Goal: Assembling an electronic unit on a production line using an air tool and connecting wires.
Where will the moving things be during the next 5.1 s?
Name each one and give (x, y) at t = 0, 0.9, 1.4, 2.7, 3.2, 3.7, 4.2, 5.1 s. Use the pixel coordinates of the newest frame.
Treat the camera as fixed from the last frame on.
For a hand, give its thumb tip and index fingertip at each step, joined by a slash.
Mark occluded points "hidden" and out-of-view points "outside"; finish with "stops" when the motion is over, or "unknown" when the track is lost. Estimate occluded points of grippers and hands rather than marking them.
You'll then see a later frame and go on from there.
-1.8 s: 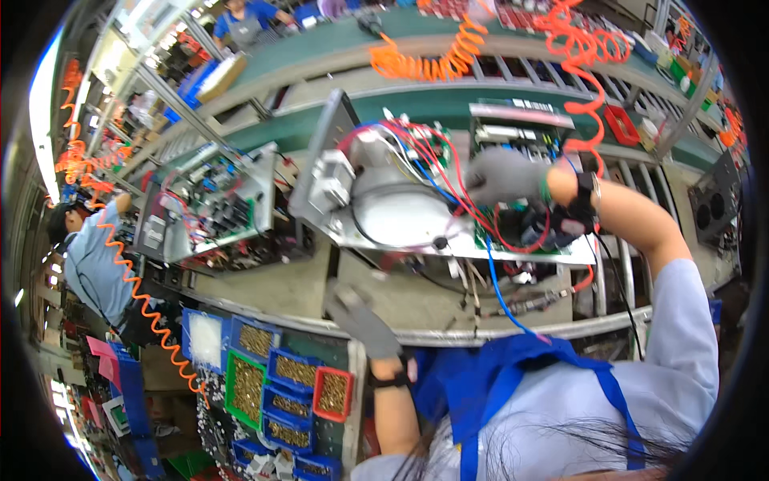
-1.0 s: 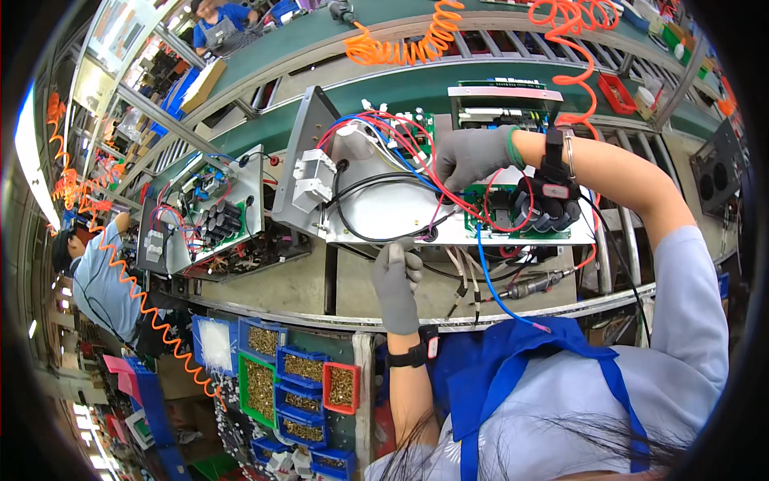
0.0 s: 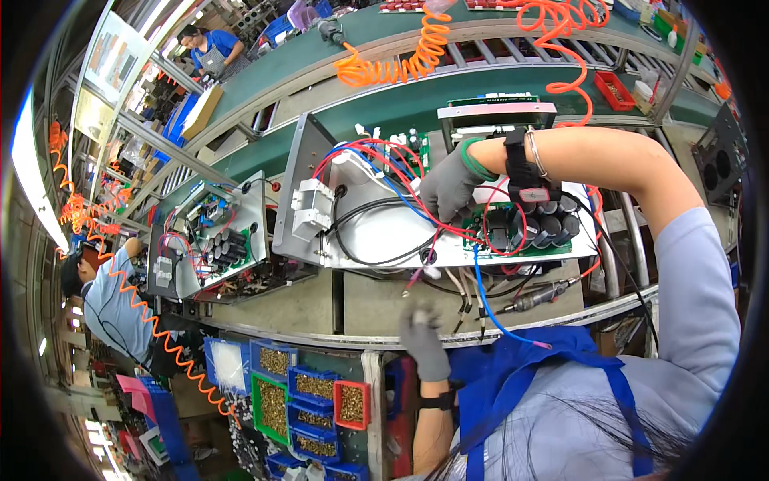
long thin red wire: (423, 265) (417, 300) stops
short red wire: (493, 204) (504, 187) (497, 191) (497, 191) (497, 191) (497, 191) (497, 191) (519, 173)
thin blue wire: hidden hidden (573, 159) (559, 108) (503, 108) (456, 77) (490, 95) (491, 142)
left hand: (423, 307)/(419, 295) (412, 351)/(418, 349) (356, 360)/(343, 354) (517, 103)/(508, 95) (468, 90)/(445, 94) (441, 73)/(443, 91) (482, 138)/(477, 145) (522, 163)/(526, 180)
right hand: (446, 223)/(457, 223) (493, 171)/(492, 165) (590, 194)/(592, 191) (557, 150)/(551, 145) (545, 123)/(536, 123) (483, 74)/(467, 75) (503, 85)/(498, 86) (608, 175)/(602, 162)

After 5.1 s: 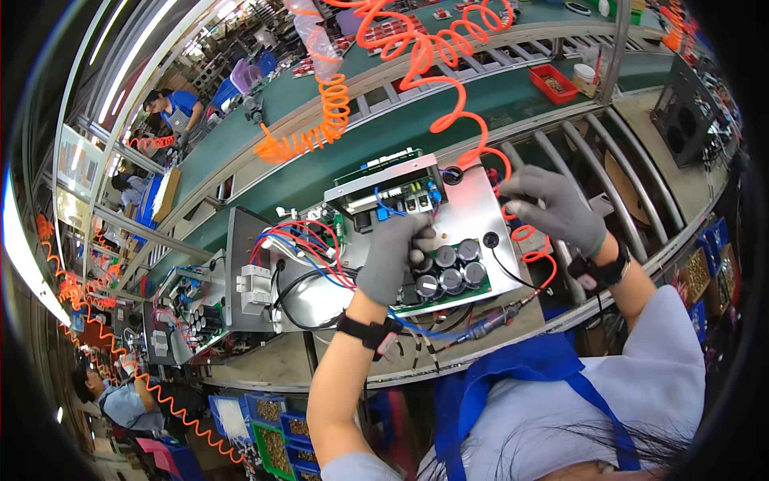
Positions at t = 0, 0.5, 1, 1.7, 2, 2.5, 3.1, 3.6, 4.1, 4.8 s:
pneumatic screwdriver: (490, 323) (490, 323) (509, 306) (456, 453) (416, 454) (376, 466) (356, 474) (383, 469) (454, 436) (557, 349)
short red wire: (433, 219) (424, 227) (415, 234) stops
thin blue wire: (384, 204) (383, 195) (377, 201) (377, 201) (377, 201) (377, 201) (377, 201) (377, 201) (373, 197) (368, 192)
small brass screw: hidden hidden hidden hidden hidden hidden (301, 418) (328, 414) (371, 386) (493, 231)
left hand: (422, 216)/(430, 230) (433, 193)/(440, 209) (499, 345)/(484, 317) (448, 398)/(452, 392) (288, 434)/(276, 430) (289, 430)/(287, 427) (287, 423)/(297, 418) (322, 409)/(337, 407) (361, 378)/(375, 376) (382, 227)/(388, 224)
right hand: (517, 207)/(509, 194) (533, 330)/(535, 337) (542, 263)/(540, 267) (468, 413)/(457, 415) (454, 435)/(440, 439) (420, 464)/(405, 440) outside/(370, 444) outside/(398, 429) (485, 453)/(447, 396) (559, 394)/(551, 305)

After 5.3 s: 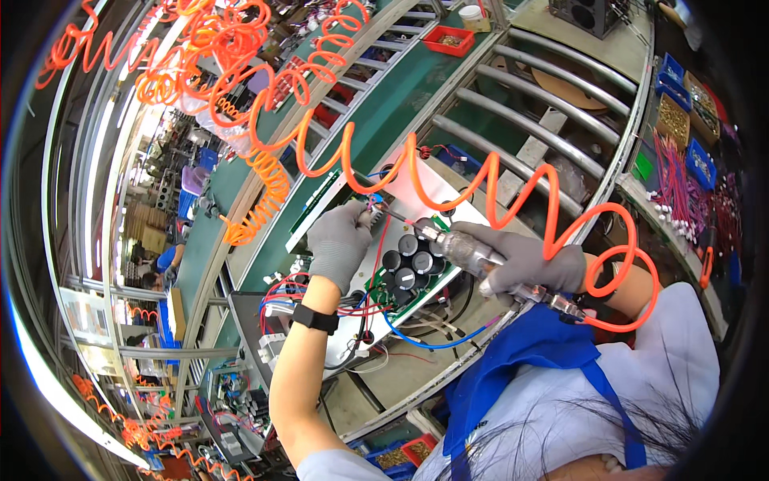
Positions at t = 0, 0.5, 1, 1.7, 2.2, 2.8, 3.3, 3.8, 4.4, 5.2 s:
pneumatic screwdriver: (471, 253) (456, 249) (440, 263) (434, 267) (536, 285) (543, 285) (546, 276) (525, 294) (593, 317) (622, 226)
long thin red wire: (408, 356) (408, 356) (408, 356) (408, 356) (408, 356) (411, 329) (402, 327) (402, 338) (402, 338) hidden
thin blue wire: (370, 204) (369, 199) (366, 197) (377, 191) (341, 221) stops
left hand: (366, 216)/(364, 210) (368, 215)/(364, 210) (362, 222)/(361, 205) (369, 211)/(365, 200) (316, 364)/(304, 353) (441, 326)/(432, 328) (432, 321)/(427, 321) (412, 336)/(397, 348) (275, 407)/(281, 386) (286, 387)/(289, 390)
right hand: (491, 292)/(459, 234) (465, 278)/(448, 224) (440, 281)/(431, 232) (430, 268)/(432, 231) (565, 296)/(516, 239) (569, 293)/(523, 263) (566, 293)/(523, 260) (557, 312)/(510, 269) (610, 345)/(576, 293) (617, 202)/(624, 211)

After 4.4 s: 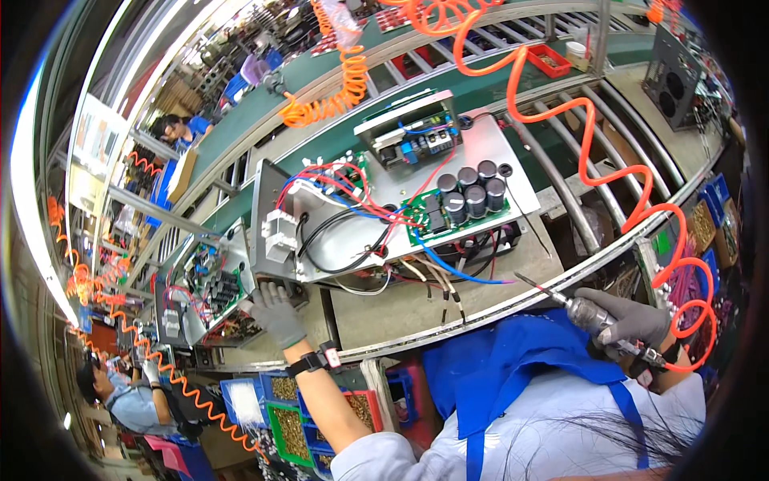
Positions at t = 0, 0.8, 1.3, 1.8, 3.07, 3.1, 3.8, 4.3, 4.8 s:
pneumatic screwdriver: (591, 317) (628, 275) (622, 257) (621, 264) (624, 251) stops
thick blue wire with pink terminal: (451, 268) (451, 268) (451, 268) (451, 268) (395, 227) (395, 226) (397, 234) (404, 254) (414, 287)
left hand: (240, 304)/(254, 288) (262, 287)/(262, 292) (255, 302)/(259, 309) (265, 300)/(267, 300) (363, 237)/(357, 233) (362, 237)/(357, 233) (424, 276)/(424, 269) (427, 283)/(423, 282) (433, 294)/(432, 286)
right hand: (604, 343)/(581, 294) (627, 256)/(630, 265) (619, 243)/(618, 249) (624, 273)/(614, 268) (389, 240)/(391, 238) (390, 239)/(392, 237) (393, 263)/(405, 258) (413, 255)/(406, 249) (391, 269)/(388, 258)

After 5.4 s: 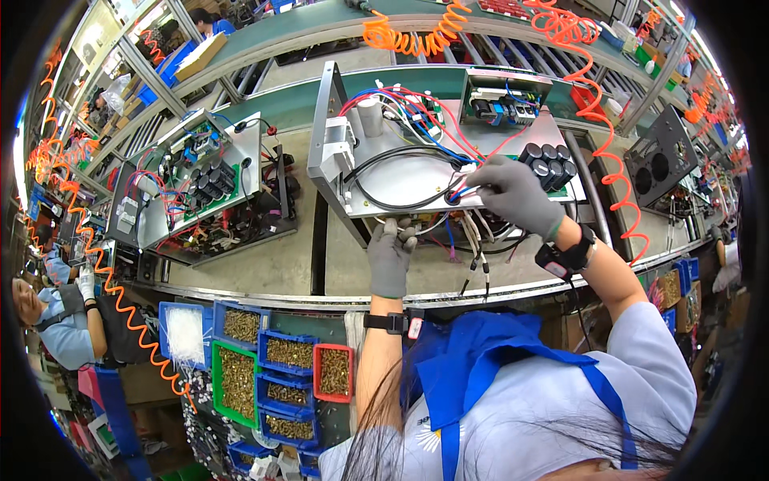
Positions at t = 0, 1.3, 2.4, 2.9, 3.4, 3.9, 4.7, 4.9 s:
open metal electronic unit: (445, 162) (445, 162) (445, 162) (445, 162) (445, 162) (442, 157) (433, 133) (446, 137)
thick blue wire with pink terminal: (449, 233) (451, 223) (541, 232) stops
beige pallet board: (439, 271) (439, 271) (439, 271) (439, 271) (437, 263) (473, 257) (445, 247) (455, 223)
left hand: (388, 221)/(395, 219) (429, 155)/(432, 163) (383, 196)/(369, 184) (316, 249)/(291, 241) (306, 201)/(286, 187) (304, 186)/(307, 174) (313, 159)/(316, 152) (360, 141)/(361, 134)
right hand: (485, 189)/(472, 183) (447, 236)/(450, 251) (522, 266)/(521, 253) (546, 252)/(547, 240) (569, 270)/(569, 261) (550, 389)/(549, 391) (547, 413)/(549, 425) (541, 405)/(544, 416)

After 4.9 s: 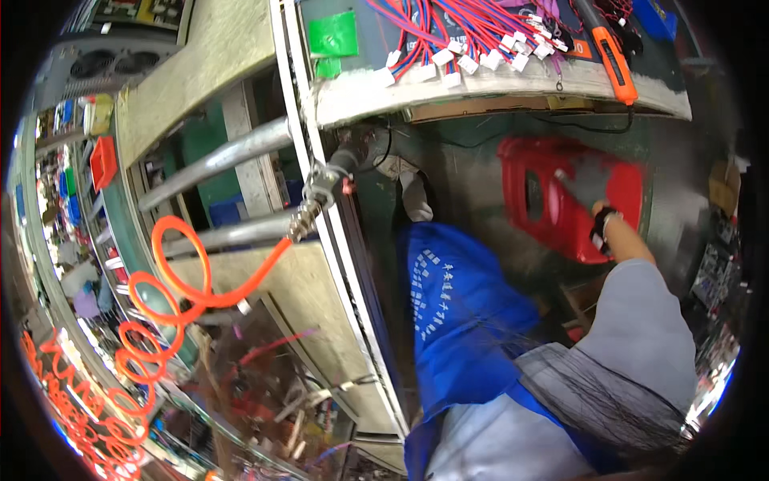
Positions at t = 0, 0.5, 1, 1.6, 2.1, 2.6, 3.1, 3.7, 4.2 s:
open metal electronic unit: (246, 403) (245, 421) (241, 426) (264, 438) stops
red plastic stool: (567, 196) (552, 217) hidden hidden hidden hidden hidden hidden hidden
white cables with black sleeves: (322, 394) (322, 394) (322, 394) (322, 394) (322, 394) (271, 316) (273, 325) (276, 353) (255, 322)
beige pallet board: (318, 349) (335, 333) (343, 376) (368, 448) stops
left hand: (285, 437)/(279, 435) outside outside (318, 480)/(318, 477) (355, 456)/(351, 478) (314, 340)/(308, 325) (296, 336)/(297, 330) (340, 353)/(341, 345) (342, 407)/(331, 395)
right hand: (560, 174)/(576, 158) (590, 189)/(593, 191) (433, 219)/(441, 218) (288, 364)/(300, 356) (350, 353)/(336, 348) (342, 400)/(307, 400) (373, 356)/(357, 350) (339, 380)/(319, 380) (326, 337)/(308, 353)

